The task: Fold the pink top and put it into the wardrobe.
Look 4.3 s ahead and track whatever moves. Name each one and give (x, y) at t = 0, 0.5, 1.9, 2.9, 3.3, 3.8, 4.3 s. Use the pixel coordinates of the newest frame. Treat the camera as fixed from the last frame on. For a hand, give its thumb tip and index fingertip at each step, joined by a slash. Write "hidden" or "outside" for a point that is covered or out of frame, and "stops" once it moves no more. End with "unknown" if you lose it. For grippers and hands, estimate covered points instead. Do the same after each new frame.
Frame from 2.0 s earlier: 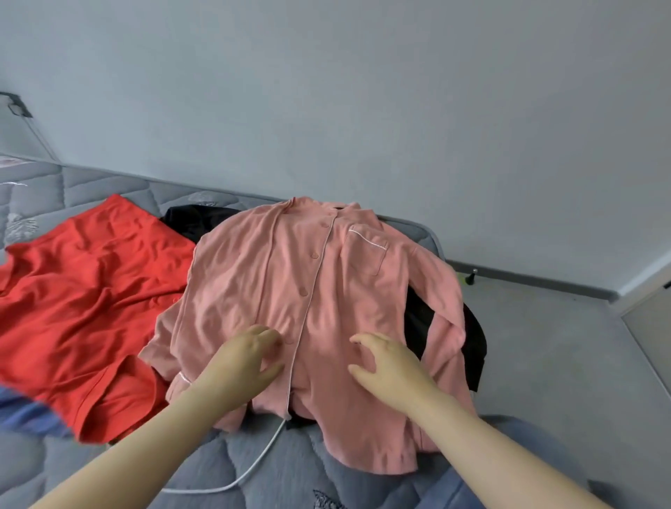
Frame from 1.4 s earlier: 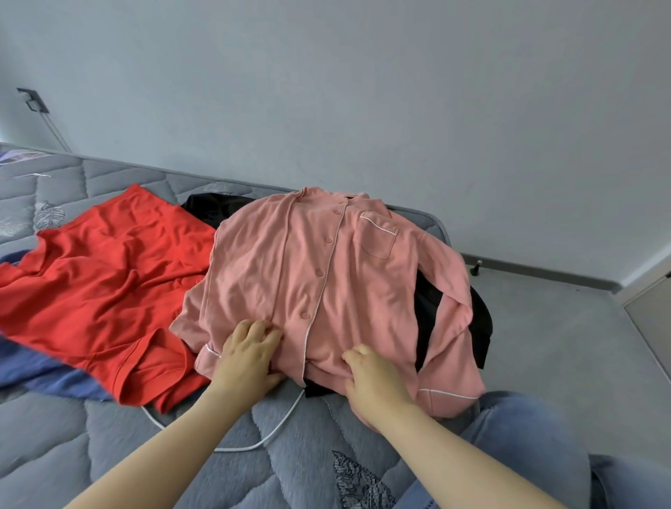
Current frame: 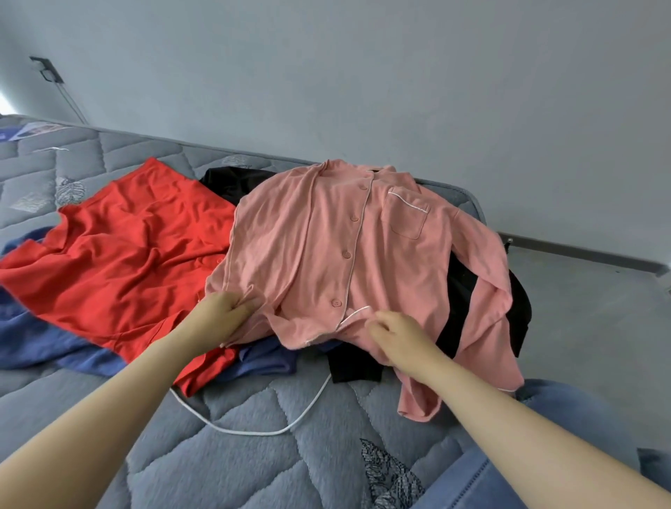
pink button-up top: (351, 260) (351, 266) (343, 269) (344, 285) (344, 285) (349, 285) (350, 286)
left hand: (257, 299)/(233, 324) (268, 369)/(266, 355) (254, 353)/(231, 333) (283, 369)/(275, 374) (339, 423)/(336, 391) (306, 411)/(304, 399) (378, 368)/(378, 349)
right hand: (369, 322)/(377, 340) (367, 367)/(350, 328) (323, 363)/(321, 352) (334, 412)/(330, 414) (425, 382)/(441, 376) (453, 406)/(452, 406) (446, 355)/(461, 349)

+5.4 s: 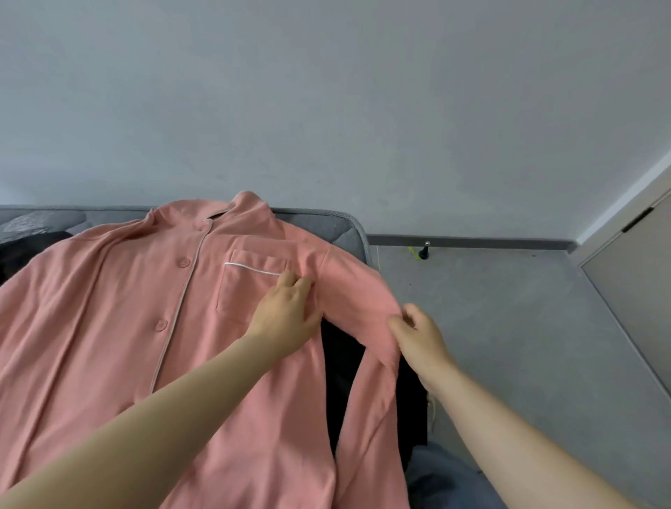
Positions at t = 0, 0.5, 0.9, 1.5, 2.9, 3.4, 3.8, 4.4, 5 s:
pink button-up top: (168, 378) (176, 353) (186, 350) (206, 350) (130, 399) (123, 399) (154, 384) (173, 349) (176, 343)
left hand: (320, 303)/(313, 279) (344, 325)/(337, 274) (347, 324)/(340, 275) (345, 325)/(339, 280) (362, 298)/(371, 282) (150, 344)/(128, 378) (175, 298)/(170, 264) (172, 249)/(169, 238) (231, 247)/(212, 235)
right hand: (391, 319)/(399, 327) (422, 266)/(423, 255) (491, 293)/(512, 300) (582, 280)/(595, 291) (500, 189)/(495, 172) (185, 223)/(176, 202) (295, 286)/(278, 260) (308, 240)/(313, 230) (305, 222)/(316, 206)

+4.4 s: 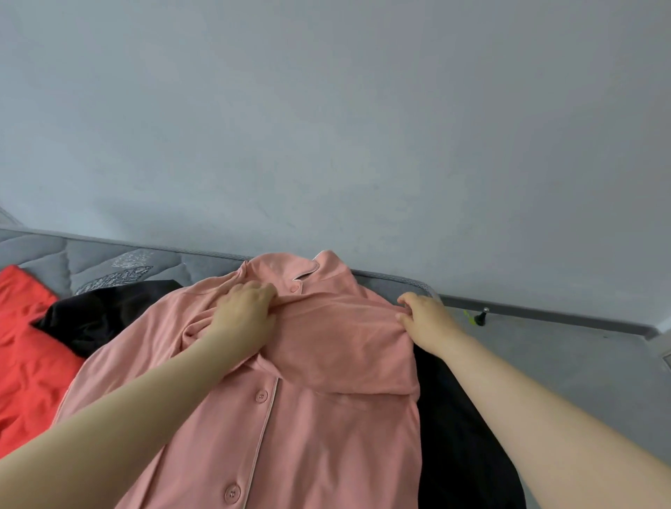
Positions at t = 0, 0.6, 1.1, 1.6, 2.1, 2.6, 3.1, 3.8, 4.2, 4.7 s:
pink button-up top: (262, 415) (262, 406) (268, 413) (256, 432) (241, 433) (235, 433) (229, 422) (217, 420) (238, 419) (245, 408)
left hand: (274, 312)/(271, 300) (321, 312)/(301, 295) (314, 313)/(293, 304) (250, 327)/(237, 299) (169, 397)/(155, 371) (141, 378)/(116, 354) (54, 315)/(66, 302) (39, 295)/(34, 293) (173, 341)/(159, 313) (139, 294)/(138, 296)
right hand: (396, 313)/(399, 301) (392, 293)/(401, 276) (423, 381)/(428, 380) (393, 388)/(387, 369) (245, 371)/(243, 339) (221, 376)/(226, 349) (219, 366)/(229, 342) (130, 305)/(101, 320) (245, 350)/(244, 335) (217, 334)/(218, 309)

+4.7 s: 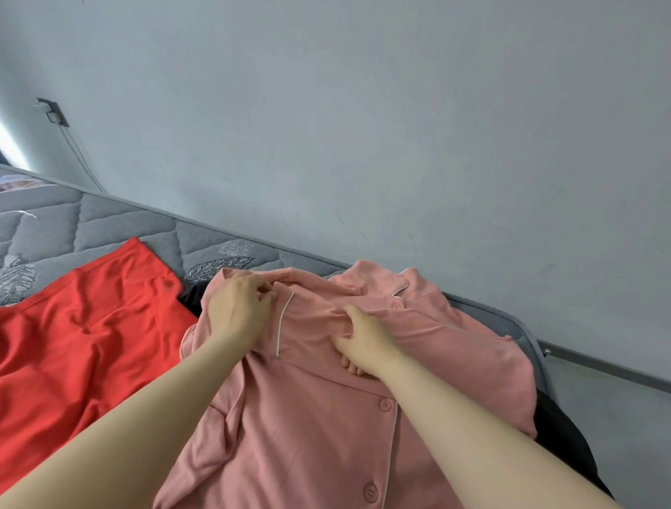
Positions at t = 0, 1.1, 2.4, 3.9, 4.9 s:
pink button-up top: (362, 415) (353, 433) (374, 478) (370, 435) (366, 426)
left hand: (271, 287)/(269, 289) (261, 388)/(209, 361) (300, 422)/(306, 385) (236, 329)/(240, 319) (290, 364)/(279, 365)
right hand: (336, 337)/(333, 313) (319, 369)/(322, 339) (419, 457)/(416, 445) (524, 377)/(514, 350) (451, 352)/(462, 320)

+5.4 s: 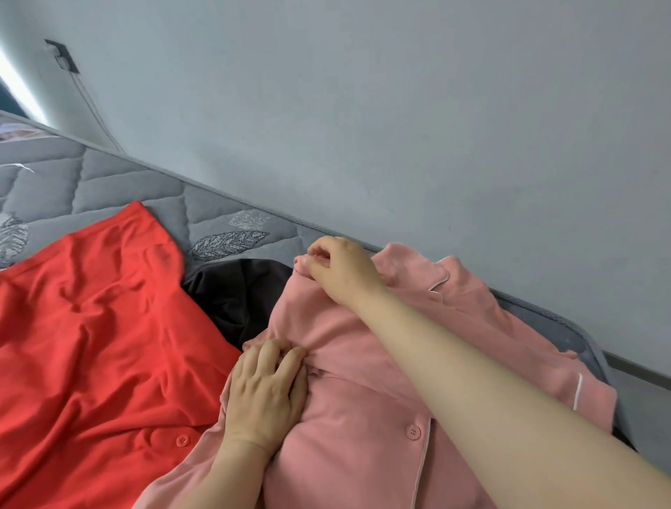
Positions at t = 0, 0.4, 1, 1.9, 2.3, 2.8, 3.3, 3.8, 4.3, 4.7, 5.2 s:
pink button-up top: (383, 420) (388, 408) (386, 451) (414, 454) (402, 442) (404, 444) (417, 450) outside outside outside outside
left hand: (298, 366)/(298, 355) (298, 366)/(299, 357) (305, 368)/(298, 357) (444, 411)/(453, 351) (460, 438)/(466, 378) (463, 439)/(467, 377) (457, 388)/(443, 341) (403, 407)/(446, 291) (383, 387)/(376, 366) outside outside
right hand: (302, 261)/(308, 257) (342, 221)/(338, 226) (444, 355)/(437, 335) (616, 416)/(612, 385) (521, 347)/(532, 323) (500, 317)/(523, 346) (536, 374)/(554, 368) outside outside/(616, 507) outside outside

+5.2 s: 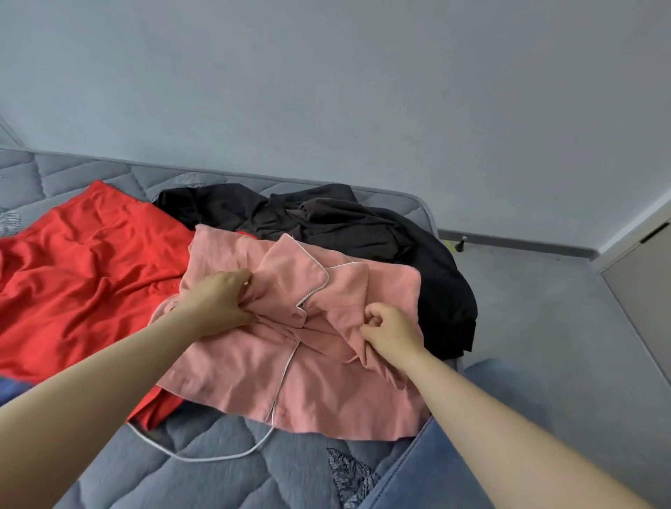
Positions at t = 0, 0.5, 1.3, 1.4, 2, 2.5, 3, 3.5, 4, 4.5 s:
pink button-up top: (299, 336) (298, 337) (299, 347) (299, 345) (301, 336) (304, 319) (313, 312) (313, 307) (303, 309) (304, 307)
left hand: (250, 316)/(244, 289) (223, 348)/(225, 356) (254, 274)/(227, 243) (257, 271)/(236, 244) (255, 252)/(212, 230) (224, 199)/(208, 184) (242, 223)/(229, 202) (242, 226)/(225, 200) (217, 269)/(189, 265) (195, 291)/(182, 296)
right hand: (364, 331)/(369, 333) (356, 386)/(345, 369) (396, 303)/(405, 280) (394, 298)/(409, 273) (386, 279)/(393, 256) (408, 247)/(413, 231) (399, 264)/(412, 252) (408, 254)/(414, 251) (323, 273)/(317, 251) (280, 341)/(272, 315)

